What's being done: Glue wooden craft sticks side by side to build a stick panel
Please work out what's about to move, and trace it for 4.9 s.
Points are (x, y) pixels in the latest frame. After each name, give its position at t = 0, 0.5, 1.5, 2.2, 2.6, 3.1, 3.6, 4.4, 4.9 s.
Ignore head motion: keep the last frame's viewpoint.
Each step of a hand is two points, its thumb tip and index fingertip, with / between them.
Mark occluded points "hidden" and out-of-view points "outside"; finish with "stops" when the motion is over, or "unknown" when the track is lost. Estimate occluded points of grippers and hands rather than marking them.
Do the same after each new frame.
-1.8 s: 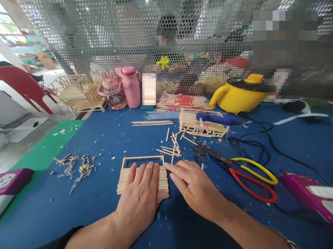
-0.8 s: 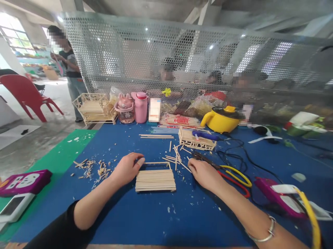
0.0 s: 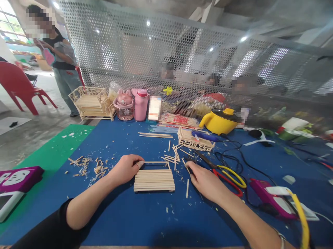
wooden stick panel: (154, 178) (158, 177) (159, 176) (159, 176) (160, 175) (160, 176) (162, 175) (154, 179) (161, 177)
short wooden stick: (185, 165) (181, 156) hidden hidden hidden hidden hidden hidden hidden
left hand: (143, 161)/(146, 166) (145, 157)/(149, 159) (145, 188)/(145, 164) (180, 196)/(171, 168) (176, 188)/(169, 170) (177, 188)/(169, 170) (171, 186)/(166, 164) (154, 153)/(153, 147) (160, 166)/(162, 158)
right hand: (191, 171)/(185, 168) (187, 157)/(183, 154) (174, 195)/(180, 173) (172, 194)/(175, 170) (173, 189)/(175, 173) (172, 190)/(175, 174) (176, 200)/(180, 160) (181, 200)/(177, 173) (178, 193)/(173, 191)

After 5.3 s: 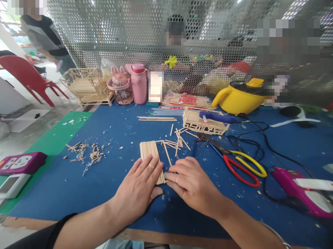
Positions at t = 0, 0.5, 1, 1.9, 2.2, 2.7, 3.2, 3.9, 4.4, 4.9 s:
wooden stick panel: (155, 163) (155, 163) (157, 166) (157, 169) (157, 165) (155, 164) (157, 164) (156, 166) (153, 167) (151, 170)
long wooden stick: hidden hidden hidden hidden hidden hidden hidden hidden (147, 119) (152, 107)
left hand: (163, 189)/(163, 165) (161, 185)/(164, 166) (142, 141)/(140, 131) (154, 175)/(164, 153) (157, 207)/(173, 173) (157, 193)/(171, 176) (144, 147)/(147, 133) (142, 147)/(147, 139) (140, 146)/(145, 138) (137, 141)/(140, 129)
right hand: (168, 180)/(164, 179) (167, 182)/(163, 182) (194, 151)/(195, 141) (179, 181)/(177, 183) (172, 190)/(169, 188) (171, 183)/(164, 186) (171, 183)/(172, 179) (164, 140)/(162, 139) (154, 124)/(154, 119) (147, 118)/(148, 110)

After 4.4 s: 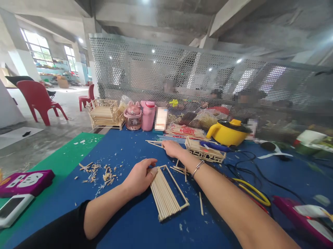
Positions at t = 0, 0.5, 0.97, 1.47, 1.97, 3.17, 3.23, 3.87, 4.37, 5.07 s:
long wooden stick: (155, 145) (164, 134) (185, 163) (185, 194) (205, 165) (179, 183) (178, 183) (178, 183) (195, 175) (192, 174)
left hand: (155, 169)/(158, 162) (155, 162)/(156, 152) (160, 167)/(166, 168) (161, 169)/(163, 158) (155, 172)/(153, 170) (152, 177)/(157, 181) (152, 177)/(158, 181) (151, 178)/(150, 175) (162, 178)/(168, 169) (186, 180)/(188, 175)
right hand: (161, 150)/(161, 145) (160, 143)/(160, 137) (182, 167)/(175, 160) (213, 232)/(201, 225) (221, 171)/(208, 171) (193, 186)/(188, 184) (192, 185)/(187, 184) (194, 184)/(191, 185) (210, 178)/(214, 173) (232, 169)/(223, 170)

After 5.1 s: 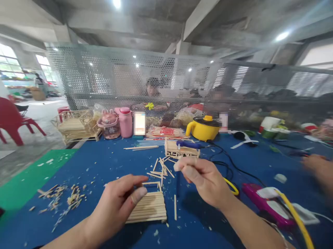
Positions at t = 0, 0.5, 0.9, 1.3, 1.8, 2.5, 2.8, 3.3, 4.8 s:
long wooden stick: (155, 178) (150, 179) (150, 179) (150, 185) (147, 189) (150, 191) (149, 191) (151, 191) (142, 191)
left hand: (146, 188)/(151, 180) (132, 182)/(136, 181) (128, 178)/(128, 180) (122, 180)/(121, 178) (121, 187)/(123, 182) (123, 188)/(122, 182) (122, 190)/(122, 183) (120, 190)/(122, 183) (157, 192)/(158, 198)
right hand: (181, 169)/(175, 172) (169, 179)/(161, 175) (170, 181)/(164, 177) (164, 184)/(160, 183) (161, 187)/(155, 188) (164, 189)/(162, 193) (164, 189)/(162, 194) (161, 188)/(161, 194) (163, 193)/(157, 194)

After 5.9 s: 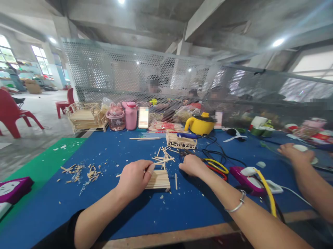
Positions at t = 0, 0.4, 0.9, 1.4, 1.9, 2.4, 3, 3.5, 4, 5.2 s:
long wooden stick: (146, 167) (156, 158) (174, 164) (181, 181) (182, 197) (164, 157) (171, 160) (173, 161) (148, 161) (149, 166)
blue-handled cutting pliers: (185, 156) (195, 148) (188, 144) (194, 155) (195, 151) (180, 169) (180, 173) (181, 175) (187, 166) (178, 161)
left hand: (153, 165)/(156, 168) (156, 158)/(159, 166) (178, 162)/(176, 174) (183, 184)/(181, 196) (178, 196)/(177, 211) (166, 155)/(163, 170) (170, 161)/(168, 175) (172, 163)/(171, 174) (153, 158)/(158, 161) (130, 160)/(132, 163)
right hand: (178, 162)/(180, 159) (212, 155)/(211, 167) (207, 184)/(185, 152) (224, 207)/(181, 153) (218, 196)/(183, 150) (204, 208)/(183, 168) (200, 206)/(179, 167) (187, 194)/(176, 180) (188, 171)/(186, 167) (164, 163)/(161, 165)

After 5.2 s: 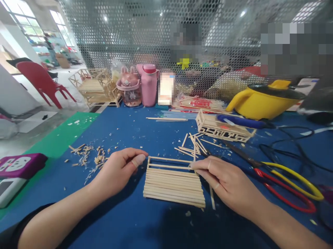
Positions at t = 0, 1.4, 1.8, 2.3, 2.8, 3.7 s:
long wooden stick: (171, 167) (172, 170) (172, 169) (174, 167) (185, 170) (187, 170)
left hand: (144, 155)/(147, 156) (143, 156)/(146, 155) (146, 170)/(153, 164) (145, 170)/(155, 166) (175, 174)/(183, 181) (174, 166)/(184, 170)
right hand: (199, 169)/(191, 169) (202, 171)/(194, 174) (203, 171)/(194, 173) (204, 173)/(195, 171) (205, 173)/(193, 171) (210, 162)/(201, 161)

